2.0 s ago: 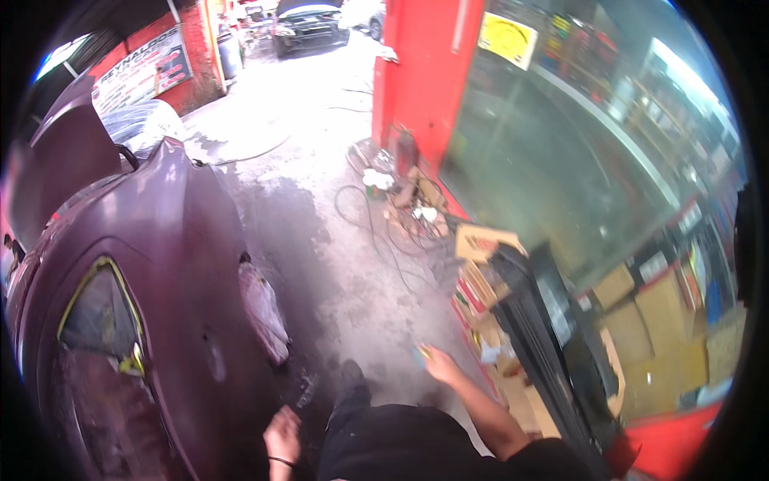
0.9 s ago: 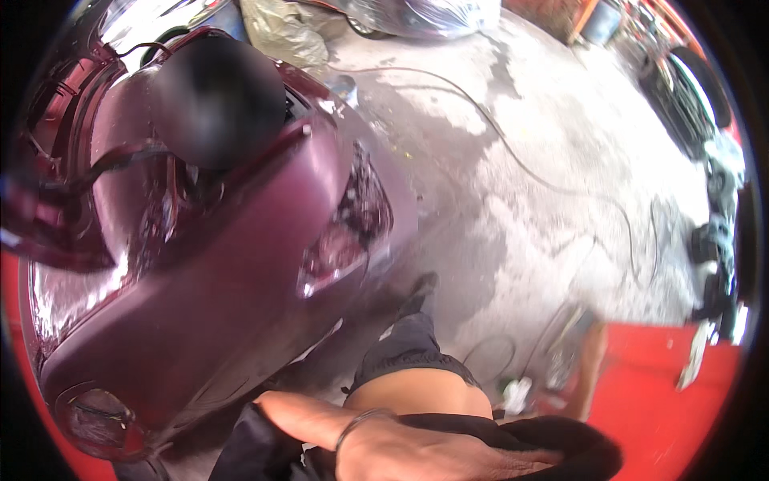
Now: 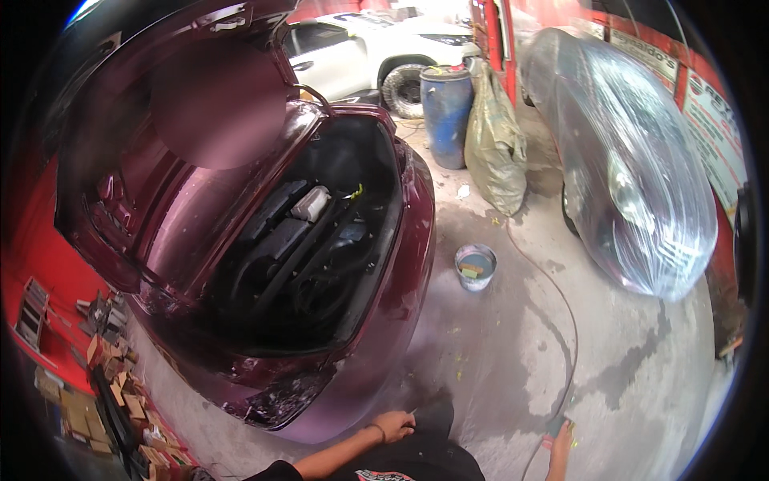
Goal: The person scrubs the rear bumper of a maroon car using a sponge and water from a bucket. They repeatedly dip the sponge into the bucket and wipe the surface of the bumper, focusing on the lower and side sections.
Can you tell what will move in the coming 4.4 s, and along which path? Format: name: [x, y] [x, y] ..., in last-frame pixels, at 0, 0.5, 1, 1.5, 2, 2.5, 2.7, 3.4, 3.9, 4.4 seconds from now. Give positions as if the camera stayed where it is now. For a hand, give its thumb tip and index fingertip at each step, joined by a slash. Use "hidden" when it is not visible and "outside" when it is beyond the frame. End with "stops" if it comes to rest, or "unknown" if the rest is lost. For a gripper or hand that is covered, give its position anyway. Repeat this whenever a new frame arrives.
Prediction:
gray sandpaper-wrapped sponge pad: [558, 427] [547, 353] [559, 300] [481, 255] [467, 254] [426, 235] [437, 186] [423, 197] [432, 226] [432, 224]
left hand: [414, 429]/[412, 422] [471, 366]/[473, 375] [517, 344]/[524, 348] [385, 272]/[369, 266] [384, 278]/[365, 274] [399, 257]/[382, 249] unknown
right hand: [564, 425]/[558, 426] [555, 355]/[557, 349] [559, 290]/[558, 302] [487, 259]/[478, 253] [466, 256]/[463, 254] [424, 234]/[427, 223] [428, 192]/[427, 186] [424, 202]/[419, 189] [429, 230]/[429, 216] [431, 220]/[429, 209]

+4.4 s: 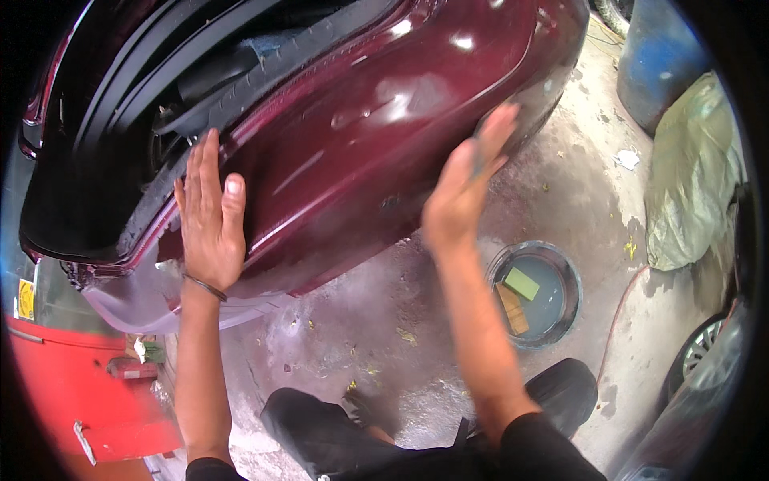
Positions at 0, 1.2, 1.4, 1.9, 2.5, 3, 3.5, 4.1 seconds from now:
gray sandpaper-wrapped sponge pad: [483, 147] [340, 214] [275, 279] [359, 247] [358, 236] [363, 233] [422, 186] [392, 227]
right hand: [485, 134]/[519, 100] [300, 228]/[358, 191] [265, 273]/[297, 246] [335, 246]/[378, 215] [328, 245]/[362, 212] [345, 238]/[389, 207] [400, 211]/[427, 175] [363, 235]/[403, 206]

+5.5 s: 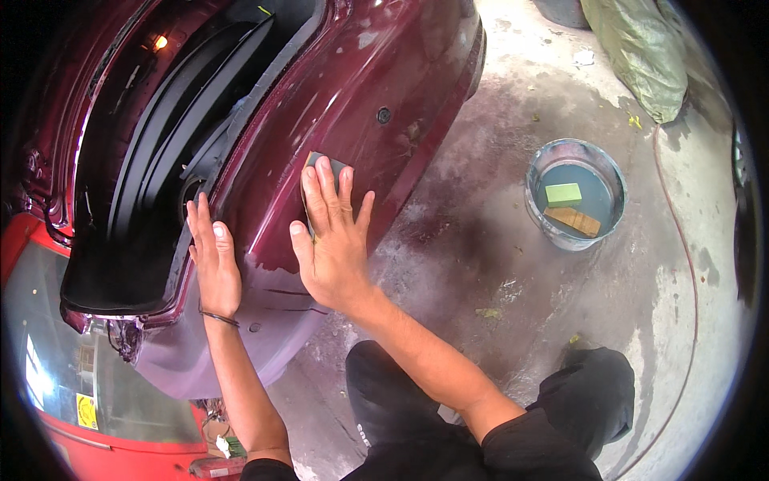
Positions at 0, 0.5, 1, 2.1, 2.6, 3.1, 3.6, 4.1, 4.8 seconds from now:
gray sandpaper-wrapped sponge pad: [323, 183] [276, 250] [303, 206] [418, 117] [435, 107] [445, 102] [450, 116] [439, 141] [426, 158]
right hand: [297, 210]/[315, 154] [279, 271]/[267, 230] [302, 240]/[299, 197] [395, 136]/[421, 111] [411, 113]/[435, 99] [419, 111]/[439, 98] [432, 120]/[446, 105] [415, 181]/[428, 157] [405, 168]/[428, 148]

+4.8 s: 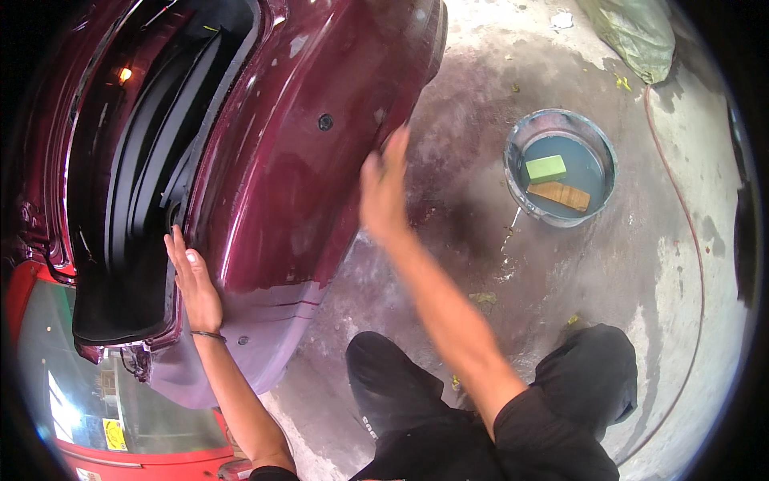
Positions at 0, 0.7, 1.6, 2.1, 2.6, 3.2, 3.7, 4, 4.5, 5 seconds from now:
gray sandpaper-wrapped sponge pad: [387, 154] [308, 241] [348, 172] [361, 115] [342, 97] [321, 197] [313, 256] [409, 66] [425, 78] [407, 122]
right hand: [364, 169]/[389, 142] [297, 260]/[307, 215] [343, 176]/[346, 138] [368, 141]/[339, 114] [345, 131]/[335, 91] [306, 215]/[329, 168] [295, 266]/[320, 222] [384, 77]/[410, 61] [405, 93]/[418, 76] [379, 152]/[405, 125]

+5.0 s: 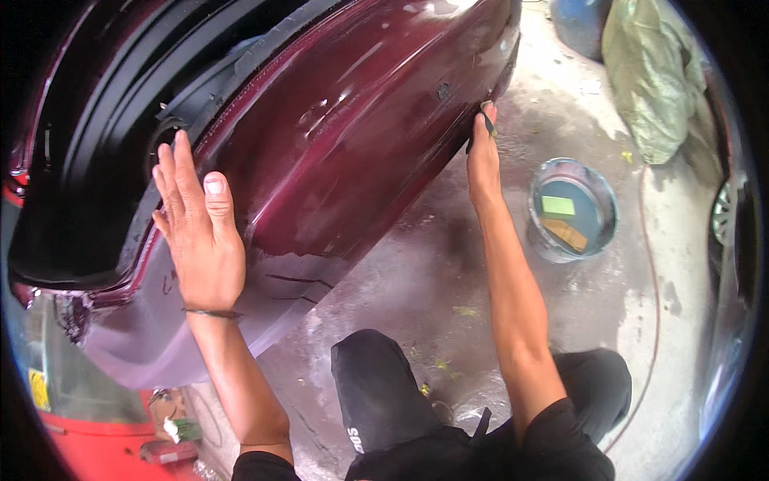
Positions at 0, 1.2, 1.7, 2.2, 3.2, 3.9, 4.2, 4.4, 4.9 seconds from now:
gray sandpaper-wrapped sponge pad: [483, 125] hidden [568, 121] [560, 132] hidden hidden hidden hidden hidden

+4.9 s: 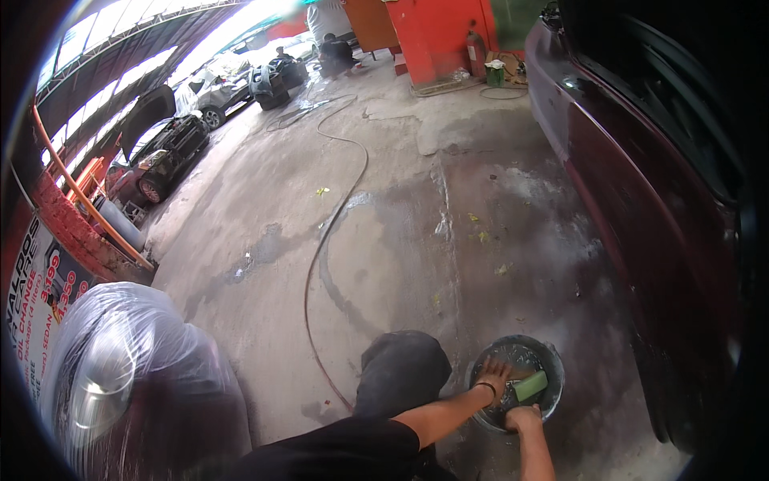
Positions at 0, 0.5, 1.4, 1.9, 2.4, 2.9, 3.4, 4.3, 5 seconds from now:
gray sandpaper-wrapped sponge pad: hidden hidden [503, 398] [596, 367] [705, 291] [704, 302] [560, 209] hidden [361, 95]
left hand: [493, 395]/[507, 364] [460, 402]/[464, 383] [497, 377]/[518, 382] [653, 273]/[615, 237] [718, 333]/[713, 280] [706, 344]/[716, 285] [540, 186]/[547, 182] [502, 416]/[503, 406] [335, 78]/[344, 76]
right hand: [508, 424]/[507, 421] [462, 421]/[464, 418] [533, 447]/[540, 435] unknown

